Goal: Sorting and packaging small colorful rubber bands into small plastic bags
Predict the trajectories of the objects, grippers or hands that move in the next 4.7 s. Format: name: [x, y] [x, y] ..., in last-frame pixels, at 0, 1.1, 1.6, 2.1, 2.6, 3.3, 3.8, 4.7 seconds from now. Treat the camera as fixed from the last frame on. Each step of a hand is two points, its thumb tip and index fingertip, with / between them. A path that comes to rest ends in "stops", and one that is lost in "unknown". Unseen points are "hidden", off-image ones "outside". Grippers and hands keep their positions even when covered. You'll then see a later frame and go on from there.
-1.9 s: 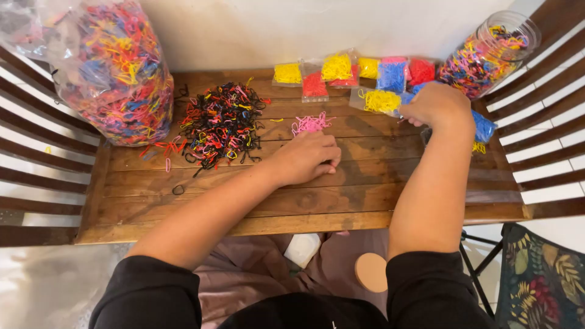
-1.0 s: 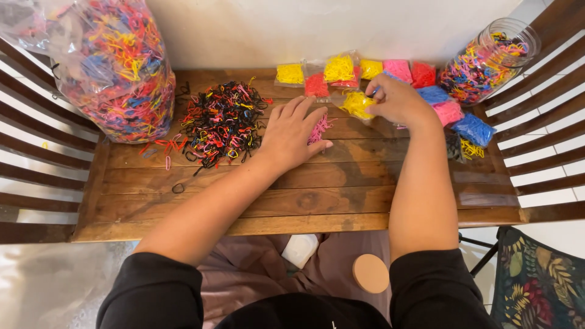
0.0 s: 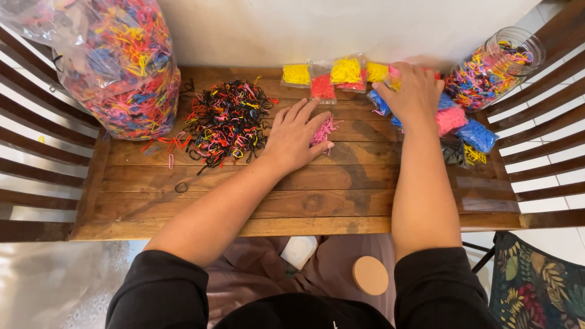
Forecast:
small packet of yellow rubber bands: [395, 82] hidden [409, 90] stops
small packet of blue rubber bands: [397, 121] [397, 121] [397, 121] [399, 115] [401, 111] [404, 109] [401, 116] [401, 116]
left hand: [331, 145]/[328, 115] [329, 139]/[325, 108] [322, 133]/[317, 112] [303, 123]/[299, 118] [311, 130]/[298, 127] [306, 152]/[303, 132] [315, 146]/[313, 133] [253, 88]/[252, 91]
right hand: [376, 83]/[393, 67] [401, 92]/[406, 102] [379, 115]/[387, 114] [369, 114]/[372, 114] [405, 125]/[410, 139] [409, 136]/[409, 137] [343, 122]/[343, 122] [309, 123]/[308, 119]

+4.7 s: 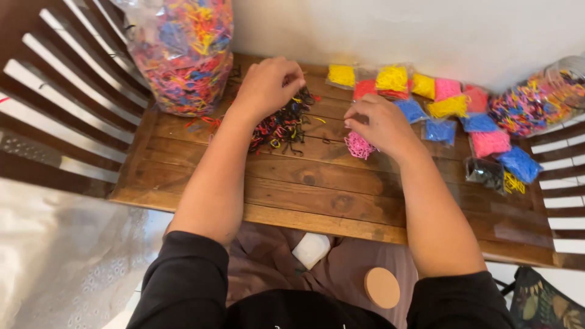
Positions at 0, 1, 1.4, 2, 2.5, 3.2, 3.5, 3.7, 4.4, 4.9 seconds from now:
left hand: [300, 82]/[299, 85] [291, 87]/[292, 86] [296, 80]/[294, 83] [300, 91]/[301, 93] [309, 103]/[304, 106] [327, 109]/[325, 108] [322, 107]/[320, 104] [318, 101]/[314, 102] [336, 110]/[333, 109] [339, 98]/[344, 96]
right hand: [348, 124]/[347, 120] [335, 122]/[335, 120] [380, 106]/[378, 104] [354, 108]/[352, 108] [353, 106]/[350, 105] [334, 114]/[333, 109] [337, 113]/[335, 107] [345, 109]/[343, 110] [366, 115]/[368, 120] [340, 146]/[338, 137]

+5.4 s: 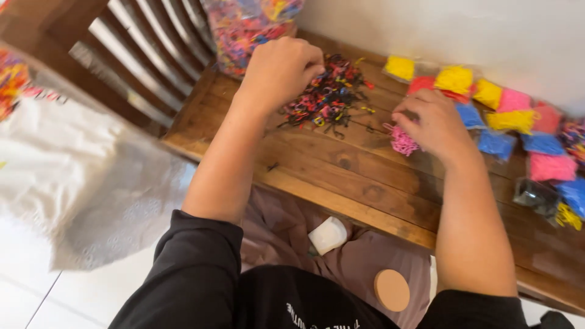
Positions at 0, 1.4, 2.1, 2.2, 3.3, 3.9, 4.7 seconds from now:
small clear plastic bag: hidden hidden hidden [66, 56] [400, 85] [410, 93] [402, 87]
left hand: [319, 69]/[313, 72] [109, 54]/[109, 49] [224, 71]/[228, 66] [239, 73]/[243, 68] [382, 66]/[390, 68] [407, 127]/[424, 77] [395, 95]/[396, 92]
right hand: [395, 117]/[398, 114] [395, 117]/[392, 114] [413, 108]/[412, 106] [413, 107]/[411, 105] [416, 90]/[416, 85] [415, 86]/[417, 99] [403, 90]/[413, 79]

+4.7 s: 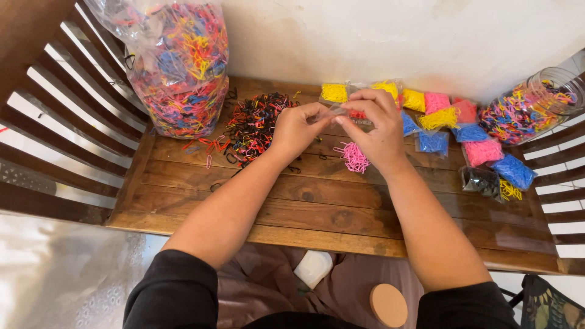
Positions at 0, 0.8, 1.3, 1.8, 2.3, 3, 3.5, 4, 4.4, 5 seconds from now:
small clear plastic bag: [336, 111] [334, 116] [329, 113] [344, 112] [333, 116] [331, 117] [338, 121] stops
bunch of pink rubber bands: [354, 157] [354, 157] [354, 157] [354, 157] [354, 157] [351, 153] [373, 127] [362, 118] stops
left hand: [333, 119]/[333, 116] [329, 124]/[330, 118] [335, 125]/[332, 99] [335, 134]/[346, 95] [333, 133]/[336, 98] [336, 135]/[339, 98] [339, 141]/[343, 102] stops
right hand: [337, 115]/[343, 105] [335, 120]/[337, 116] [340, 120]/[340, 120] [342, 116]/[339, 116] [357, 108]/[355, 107] [349, 159]/[343, 146] [370, 134]/[366, 126] [356, 122]/[356, 108] stops

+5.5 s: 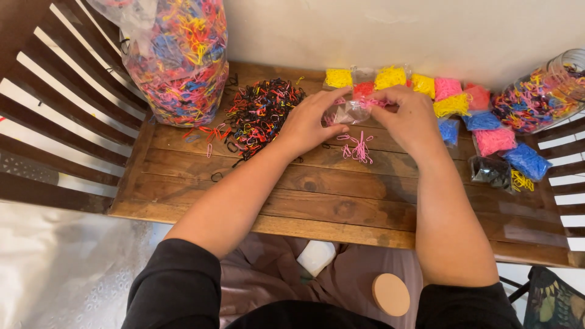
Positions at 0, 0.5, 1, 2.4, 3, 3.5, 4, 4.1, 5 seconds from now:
small clear plastic bag: [346, 111] [348, 112] [341, 109] [332, 98] [334, 106] [341, 111] [343, 112] [343, 110] [313, 85]
bunch of pink rubber bands: [364, 104] [359, 109] [340, 115] [330, 104] [327, 111] [329, 117] [330, 117] [329, 116] [312, 89]
small clump of pink rubber bands: [358, 148] [358, 148] [358, 148] [365, 147] [355, 142] [388, 100] [363, 104] [360, 103] hidden
left hand: [348, 131]/[352, 88] [351, 134]/[353, 90] [352, 127]/[349, 83] [343, 115]/[338, 70] [346, 125]/[346, 78] [348, 131]/[353, 83] [348, 133]/[352, 85] [347, 132]/[351, 84] [328, 90]/[309, 51]
right hand: [372, 107]/[370, 97] [378, 104]/[360, 86] [389, 117]/[381, 116] [366, 169]/[353, 136] [354, 148]/[355, 146] [385, 102]/[382, 88] [366, 104]/[365, 93] [369, 104]/[367, 95] [333, 119]/[327, 115]

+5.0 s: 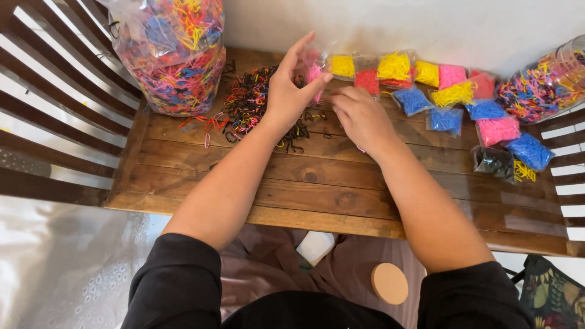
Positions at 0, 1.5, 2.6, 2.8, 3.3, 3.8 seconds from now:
small clear plastic bag: [315, 71] [322, 72] [327, 75] [328, 77] [331, 82] [337, 86]
bunch of pink rubber bands: [314, 75] [318, 78] [322, 81] [323, 82] [323, 89] [326, 92]
left hand: [331, 76]/[312, 35] [334, 84]/[320, 40] [339, 90]/[328, 45] [338, 91]/[329, 45] [342, 99]/[336, 51] [349, 107]/[344, 55]
right hand: [335, 108]/[329, 103] [353, 116]/[351, 115] [337, 135]/[339, 125] [359, 136]/[360, 138] [359, 144]/[358, 130] [354, 141]/[355, 133]

